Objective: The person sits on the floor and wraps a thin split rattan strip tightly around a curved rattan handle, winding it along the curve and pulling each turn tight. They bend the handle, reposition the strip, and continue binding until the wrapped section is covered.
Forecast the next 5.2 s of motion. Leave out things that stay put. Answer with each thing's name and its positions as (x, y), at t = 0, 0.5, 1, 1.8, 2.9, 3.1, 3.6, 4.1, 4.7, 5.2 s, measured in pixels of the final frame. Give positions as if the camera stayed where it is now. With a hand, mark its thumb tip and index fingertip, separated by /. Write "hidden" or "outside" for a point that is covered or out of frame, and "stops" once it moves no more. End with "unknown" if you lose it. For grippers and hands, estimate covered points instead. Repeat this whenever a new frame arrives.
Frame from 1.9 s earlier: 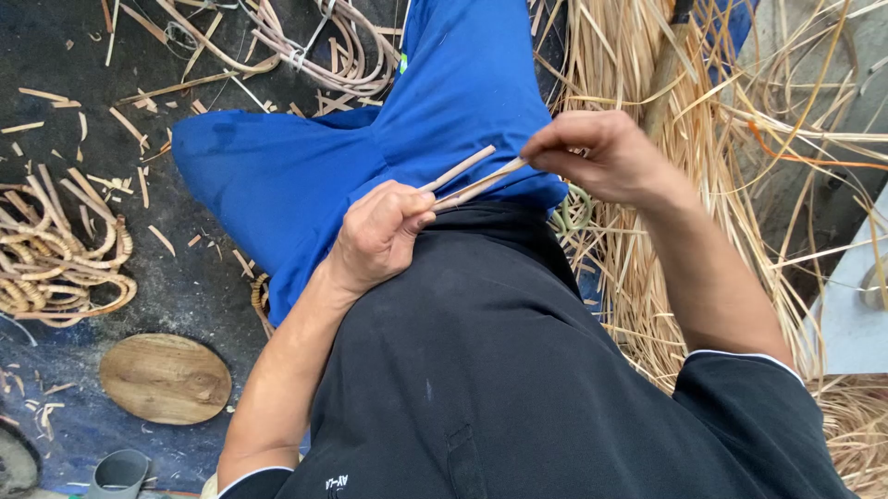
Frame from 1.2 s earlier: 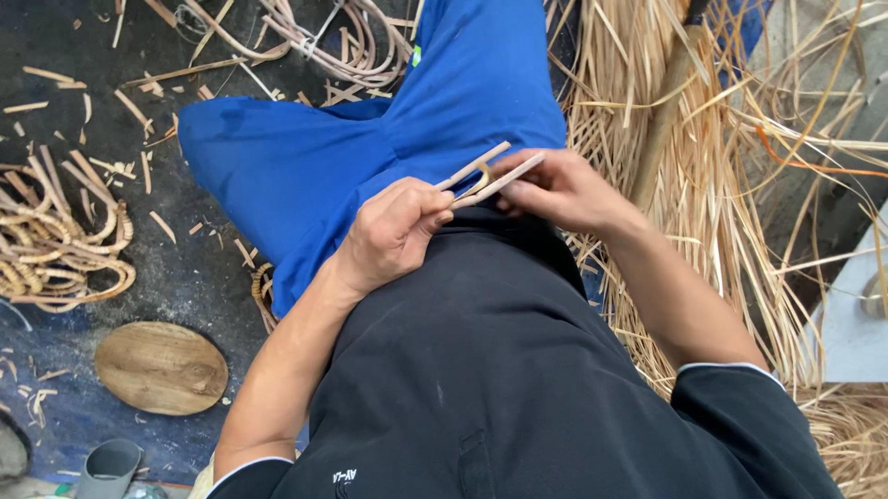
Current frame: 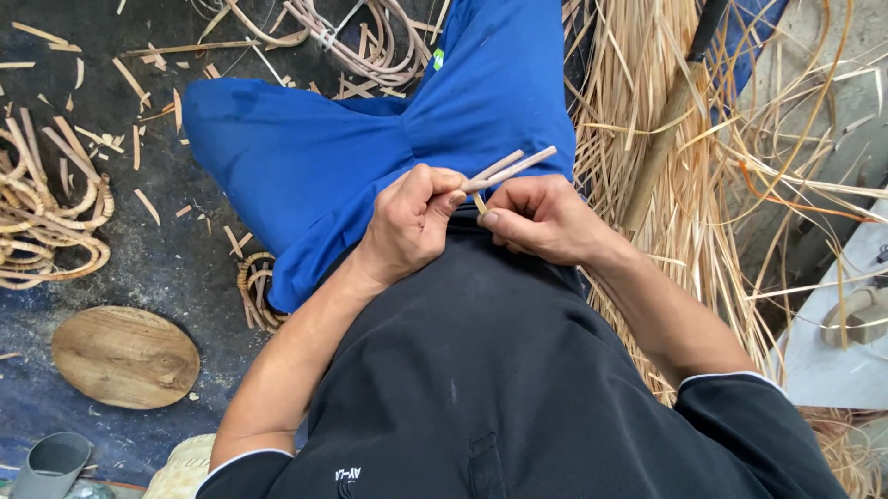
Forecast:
U-shaped rattan handle: (469, 184) (463, 182) (465, 182) (446, 160) (460, 197) (472, 212) (483, 212) (444, 184) (458, 184) (456, 194)
thin split rattan strip: (480, 204) (472, 209) (474, 193) (503, 198) (535, 252) (533, 172) (465, 117) (499, 145) (498, 269) (501, 217)
left hand: (458, 189)/(452, 187) (454, 180)/(449, 180) (457, 180)/(451, 181) (435, 161)/(431, 160) (454, 198)/(451, 198) (463, 213)/(457, 210) (471, 207)/(472, 206) (437, 185)/(429, 191) (447, 185)/(439, 192) (458, 194)/(453, 199)
right hand: (488, 216)/(496, 231) (484, 221)/(482, 241) (490, 215)/(478, 197) (497, 286)/(486, 272) (471, 230)/(479, 219) (462, 172)/(468, 174) (455, 207)/(466, 211) (518, 145)/(503, 147) (496, 230)/(468, 206) (456, 167)/(462, 163)

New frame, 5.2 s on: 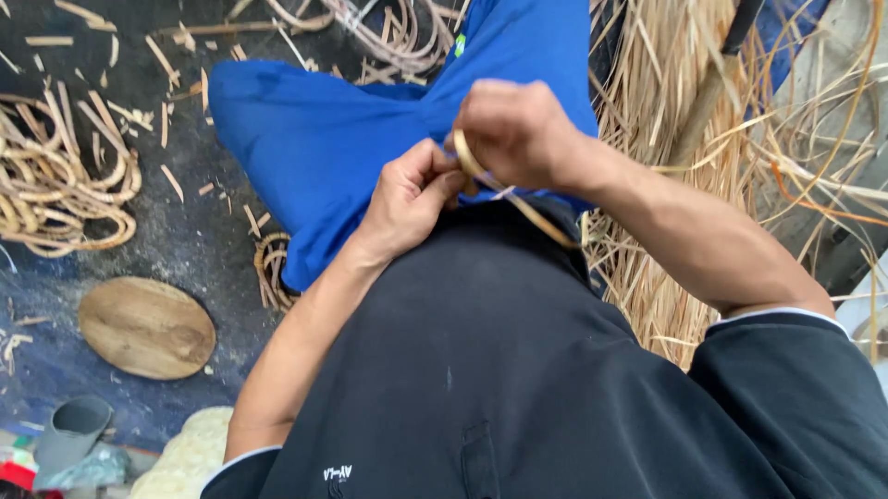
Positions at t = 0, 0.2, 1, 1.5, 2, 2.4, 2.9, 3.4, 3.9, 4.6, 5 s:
U-shaped rattan handle: (461, 173) (462, 160) (453, 161) (450, 167) (453, 163) (459, 162) (455, 173) (481, 184) (467, 168) (483, 184) (468, 177)
thin split rattan strip: (506, 194) (510, 155) (539, 84) (547, 86) (535, 97) (523, 231) (557, 238) (530, 176) (528, 253) (538, 146) (540, 105)
left hand: (462, 173)/(457, 178) (451, 169)/(455, 163) (445, 170)/(450, 163) (449, 167)/(451, 164) (441, 168)/(440, 162) (450, 169)/(449, 168) (457, 177)/(453, 177) (468, 196)/(464, 187) (457, 174)/(457, 175) (469, 192)/(466, 183) (456, 185)/(463, 176)
right hand: (458, 143)/(464, 138) (444, 120)/(471, 126) (524, 89)/(526, 92) (459, 169)/(468, 158) (473, 208)/(473, 185) (540, 230)/(525, 218) (473, 202)/(453, 188) (463, 156)/(475, 167) (464, 203)/(475, 193) (461, 153)/(477, 167) (509, 124)/(515, 134)

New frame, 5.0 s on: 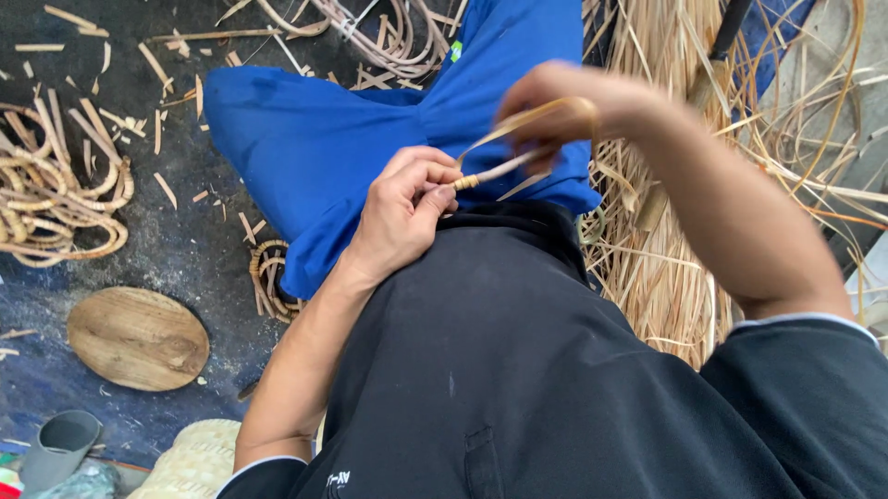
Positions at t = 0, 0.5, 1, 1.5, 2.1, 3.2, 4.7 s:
thin split rattan strip: (534, 114) (464, 205) (471, 183) (503, 170) (547, 152) (510, 202) (460, 191)
left hand: (449, 190)/(456, 182) (443, 179)/(444, 178) (457, 189)/(453, 191) (457, 196)/(453, 169) (446, 191)/(445, 184) (469, 203)/(466, 201) (451, 184)/(451, 181)
right hand: (504, 132)/(508, 141) (509, 183)/(491, 170) (457, 171)/(451, 164) (450, 165)/(466, 180) (605, 118)/(588, 120) (468, 179)/(460, 174) (472, 219)/(456, 205)

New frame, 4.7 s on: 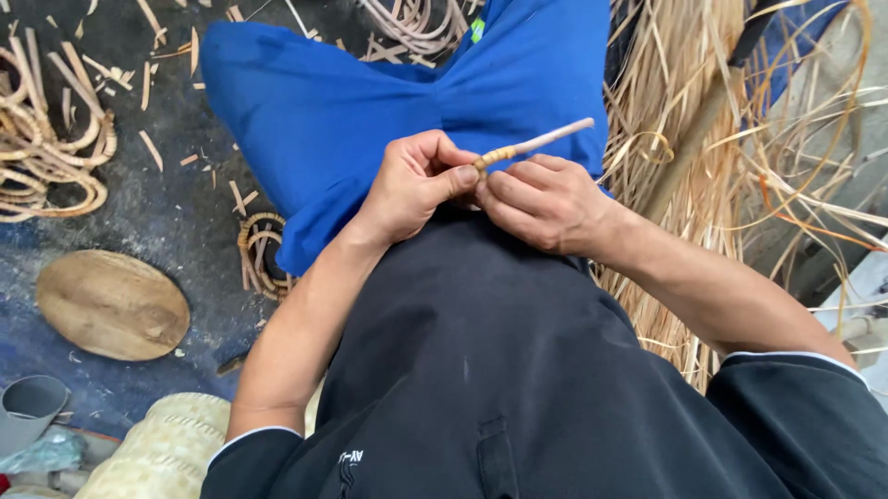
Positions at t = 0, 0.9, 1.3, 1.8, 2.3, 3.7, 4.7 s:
U-shaped rattan handle: (484, 161) (507, 175) (513, 179) (521, 183) (508, 173) (410, 167) (417, 151)
thin split rattan strip: (481, 175) (565, 145) (567, 150) (565, 161) (606, 142) (439, 216) (444, 134)
left hand: (470, 170)/(469, 167) (494, 186)/(493, 177) (499, 187)/(504, 175) (505, 193)/(510, 174) (491, 182)/(499, 176) (412, 166)/(410, 158) (404, 156)/(406, 144)
right hand: (491, 204)/(477, 188) (502, 142)/(509, 161) (507, 146)/(517, 169) (508, 154)/(516, 177) (660, 161)/(644, 164) (431, 197)/(420, 178) (468, 117)/(464, 102)

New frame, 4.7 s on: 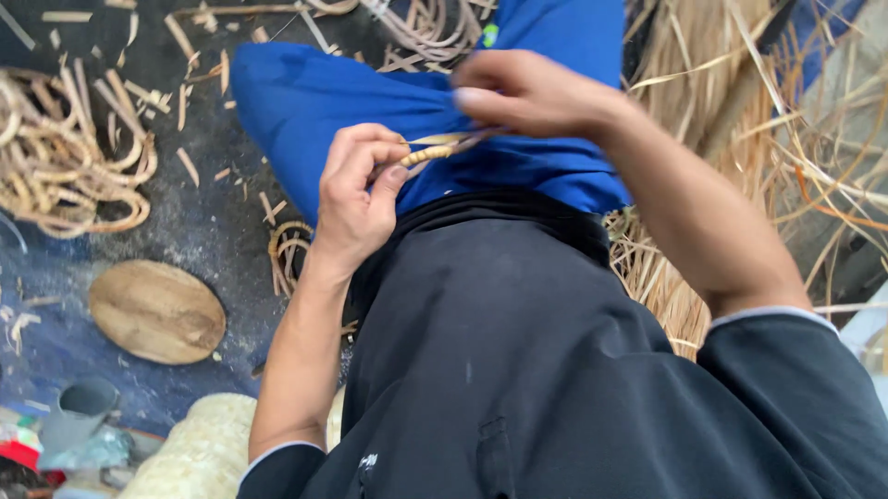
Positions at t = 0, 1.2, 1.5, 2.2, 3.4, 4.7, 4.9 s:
U-shaped rattan handle: (413, 158) (407, 139) (412, 165) (450, 164) (416, 142) (417, 226) (416, 225)
thin split rattan strip: (441, 139) (404, 158) (465, 210) (509, 110) (477, 180) (543, 176) (546, 171)
left hand: (401, 164)/(401, 152) (396, 141)/(397, 144) (409, 156)/(411, 159) (441, 170)/(441, 153) (406, 150)/(413, 142) (419, 252)/(419, 231) (414, 251)/(412, 224)
right hand: (464, 121)/(460, 106) (418, 184)/(402, 170) (411, 171)/(410, 158) (426, 135)/(451, 152) (499, 182)/(497, 149) (429, 256)/(426, 243) (432, 232)/(425, 234)

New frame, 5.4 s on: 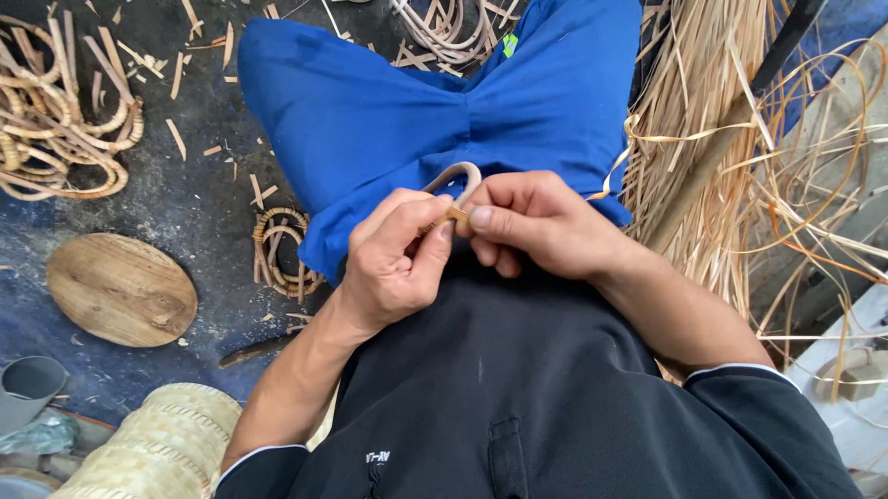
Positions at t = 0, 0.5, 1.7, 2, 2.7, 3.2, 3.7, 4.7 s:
U-shaped rattan handle: (458, 207) (445, 122) (471, 201) (467, 202) (444, 164) (435, 153) (404, 118) (388, 117)
thin split rattan strip: (610, 180) (451, 186) (470, 158) (444, 214) (556, 154) (458, 189) (414, 183) (428, 181)
left hand: (446, 219)/(447, 202) (409, 155)/(409, 133) (433, 208)/(449, 205) (435, 212)/(447, 200) (417, 181)/(420, 159) (401, 168)/(409, 154) (355, 143)/(359, 130) (351, 153)/(354, 128)
right hand: (477, 207)/(467, 230) (483, 208)/(476, 209) (480, 149)/(484, 150) (471, 208)/(467, 179) (491, 208)/(468, 197) (483, 209)/(473, 218) (445, 209)/(438, 205) (468, 224)/(452, 213)

